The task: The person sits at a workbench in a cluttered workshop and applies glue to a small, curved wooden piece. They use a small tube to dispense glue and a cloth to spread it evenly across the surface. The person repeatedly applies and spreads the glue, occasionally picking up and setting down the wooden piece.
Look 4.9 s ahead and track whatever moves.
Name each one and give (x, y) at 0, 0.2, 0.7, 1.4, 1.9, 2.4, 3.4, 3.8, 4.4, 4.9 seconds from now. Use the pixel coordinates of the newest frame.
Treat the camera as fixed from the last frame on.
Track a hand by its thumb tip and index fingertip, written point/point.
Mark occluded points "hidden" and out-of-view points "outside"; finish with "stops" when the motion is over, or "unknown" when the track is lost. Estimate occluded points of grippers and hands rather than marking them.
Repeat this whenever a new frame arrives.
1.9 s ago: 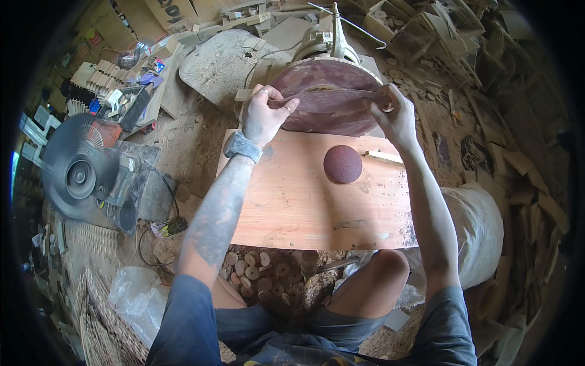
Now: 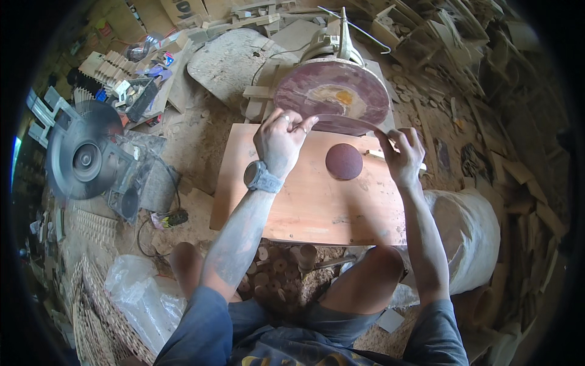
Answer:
half-moon sandpaper piece with pale backing: (340, 120) (325, 132) (277, 189) (157, 199) (190, 189) (208, 192) (211, 195) (222, 204) (240, 201) (246, 198)
small thin wooden scraper: hidden hidden hidden hidden hidden hidden hidden hidden (454, 276) (295, 168)
small grey square sheet: (390, 320) (390, 320) (390, 320) (390, 320) (386, 313) (373, 307) (373, 307) (373, 307) hidden hidden
left hand: (313, 117)/(297, 124) (292, 133)/(275, 121) (237, 184)/(265, 166) (133, 181)/(159, 165) (167, 169)/(186, 164) (190, 170)/(220, 166) (204, 176)/(214, 168) (201, 171)/(226, 173) (209, 172)/(243, 170) (210, 171)/(247, 164)
right hand: (377, 133)/(386, 131) (371, 167)/(365, 157) (321, 226)/(310, 212) (449, 279)/(451, 275) (378, 321)/(386, 322) (347, 334)/(353, 333) (382, 355)/(382, 359) (381, 344)/(385, 348) (447, 276)/(454, 270) (297, 172)/(291, 163)

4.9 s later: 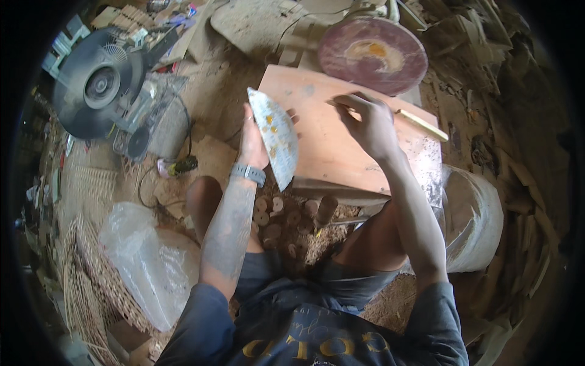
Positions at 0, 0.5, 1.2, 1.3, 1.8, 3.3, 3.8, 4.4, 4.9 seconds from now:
half-moon sandpaper piece with pale backing: (275, 137) (282, 139) (278, 140) (278, 140) (276, 134) (293, 133) (290, 133) (287, 113) (289, 130)
small thin wooden scraper: (340, 105) (287, 100) (285, 150) (291, 148) (279, 144) (328, 115) (296, 106) (292, 119) (294, 117)
left hand: (242, 104)/(281, 103) (250, 103)/(280, 100) (253, 108)/(277, 100) (252, 107)/(276, 99) (249, 107)/(270, 98) (283, 141)/(272, 97) (284, 163)/(278, 100) (276, 158)/(276, 96) (281, 167)/(275, 98)
right hand: (341, 109)/(337, 100) (280, 118)/(271, 112) (290, 159)/(280, 152) (293, 152)/(284, 144) (279, 152)/(274, 148) (325, 118)/(325, 114) (299, 119)/(292, 107) (288, 143)/(291, 142) (299, 129)/(293, 125)

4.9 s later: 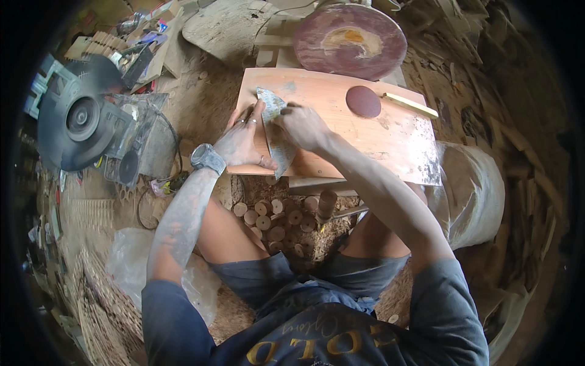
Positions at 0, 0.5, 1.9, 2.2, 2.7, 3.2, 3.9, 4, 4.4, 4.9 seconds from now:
small thin wooden scraper: (280, 117) (277, 115) (285, 169) (285, 117) (288, 141) (289, 149) (288, 134) (288, 129) (290, 145) (286, 121)
left hand: (274, 169)/(257, 101) (274, 171)/(257, 101) (253, 133)/(264, 96) (251, 131)/(264, 98) (254, 130)/(264, 99) (254, 130)/(264, 99) (262, 135)/(264, 102) (264, 135)/(264, 102) (266, 137)/(264, 103) (269, 138)/(257, 95)
right hand: (287, 128)/(280, 125) (284, 127)/(278, 123) (292, 172)/(284, 164) (288, 123)/(281, 118) (296, 151)/(284, 144) (293, 151)/(291, 140) (289, 140)/(287, 134) (290, 135)/(285, 130) (297, 154)/(293, 148) (289, 127)/(286, 124)

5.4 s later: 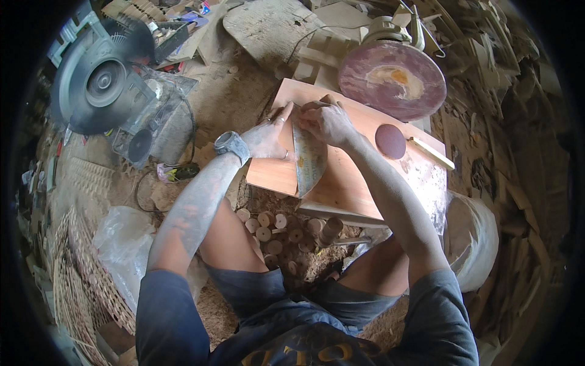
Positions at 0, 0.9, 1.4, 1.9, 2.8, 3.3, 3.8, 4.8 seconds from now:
half-moon sandpaper piece with pale backing: (309, 154) (310, 145) (314, 141) (315, 140) (307, 141) stops
green plastic glue bottle: (185, 171) (185, 171) (185, 171) (185, 171) (185, 171) (182, 178) (131, 230) (300, 210)
pink cloth face mask: (165, 172) (165, 172) (165, 172) (165, 172) (165, 172) (162, 177) (127, 195) (342, 184)
small thin wooden scraper: (303, 118) (316, 167) (313, 190) (311, 225) (309, 230) (293, 227) (265, 220) hidden
left hand: (292, 158)/(287, 101) (295, 143)/(292, 102) (295, 133)/(295, 100) (297, 132)/(297, 99) (168, 190)/(174, 196) (177, 173)/(171, 176) (159, 208)/(132, 197) (300, 210)/(279, 179)
right hand: (306, 132)/(302, 124) (316, 166)/(316, 161) (321, 203)/(310, 190) (314, 232)/(306, 220) (299, 239)/(302, 240) (314, 254)/(316, 258) (270, 227)/(274, 218) (368, 159)/(368, 161)

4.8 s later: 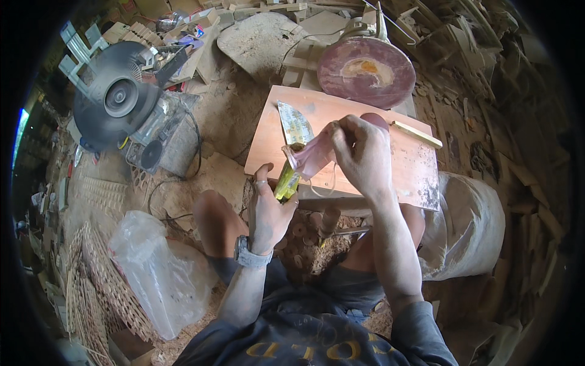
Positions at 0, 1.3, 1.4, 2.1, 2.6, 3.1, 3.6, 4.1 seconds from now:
green plastic glue bottle: (286, 186) (381, 153) (389, 153) (463, 148) (435, 129) (415, 138) (428, 149) (447, 164)
pink cloth face mask: (314, 154) (418, 150) (422, 151) (476, 152) (445, 131) (455, 111) (465, 100) (476, 129)
left hand: (291, 192)/(270, 165) (392, 167)/(370, 152) (399, 166)/(378, 153) (473, 163)/(459, 144) (442, 146)/(428, 127) (433, 139)/(421, 130) (452, 141)/(440, 140) (473, 154)/(456, 153)
right hand: (335, 131)/(337, 135) (419, 105)/(428, 112) (428, 107)/(436, 113) (487, 114)/(489, 119) (455, 92)/(458, 99) (484, 89)/(482, 104) (481, 95)/(476, 102) (484, 113)/(484, 113)

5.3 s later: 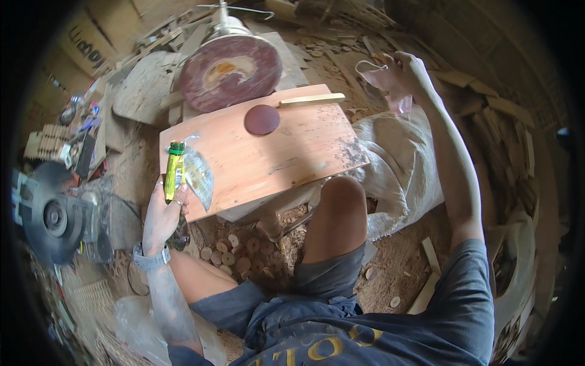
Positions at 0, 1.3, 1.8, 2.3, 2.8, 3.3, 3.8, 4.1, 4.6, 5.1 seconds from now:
green plastic glue bottle: (175, 192) (149, 169) (147, 170) (152, 167) (151, 167) (154, 152) (154, 160) (156, 162) (159, 173) (159, 181)
pink cloth face mask: (388, 86) (254, 113) (255, 111) (257, 112) (257, 113) (256, 113) (255, 112) (254, 114) (256, 113) (252, 132)
left hand: (184, 183)/(181, 181) (153, 170)/(146, 165) (160, 177)/(143, 171) (157, 175)/(148, 167) (150, 172)/(147, 168) (152, 152)/(148, 152) (150, 163)/(148, 160) (153, 165)/(150, 162) (156, 172)/(153, 174) (166, 189)/(155, 184)
right hand: (385, 58)/(391, 63) (269, 87)/(267, 87) (270, 84)/(265, 83) (269, 85)/(264, 85) (268, 85)/(264, 87) (269, 86)/(262, 87) (267, 87)/(263, 88) (268, 86)/(262, 88) (268, 86)/(262, 87) (248, 108)/(244, 104)

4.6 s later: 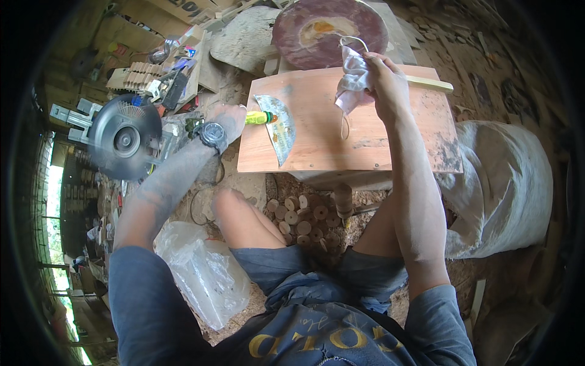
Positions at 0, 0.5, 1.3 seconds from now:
green plastic glue bottle: (242, 119) (241, 126) (191, 109)
pink cloth face mask: (353, 81) (345, 99) (335, 162)
left hand: (239, 117)/(236, 119) (247, 136)/(237, 128) (211, 112)/(202, 111)
right hand: (369, 54)/(362, 54) (344, 73)/(341, 67) (301, 141)/(299, 136)

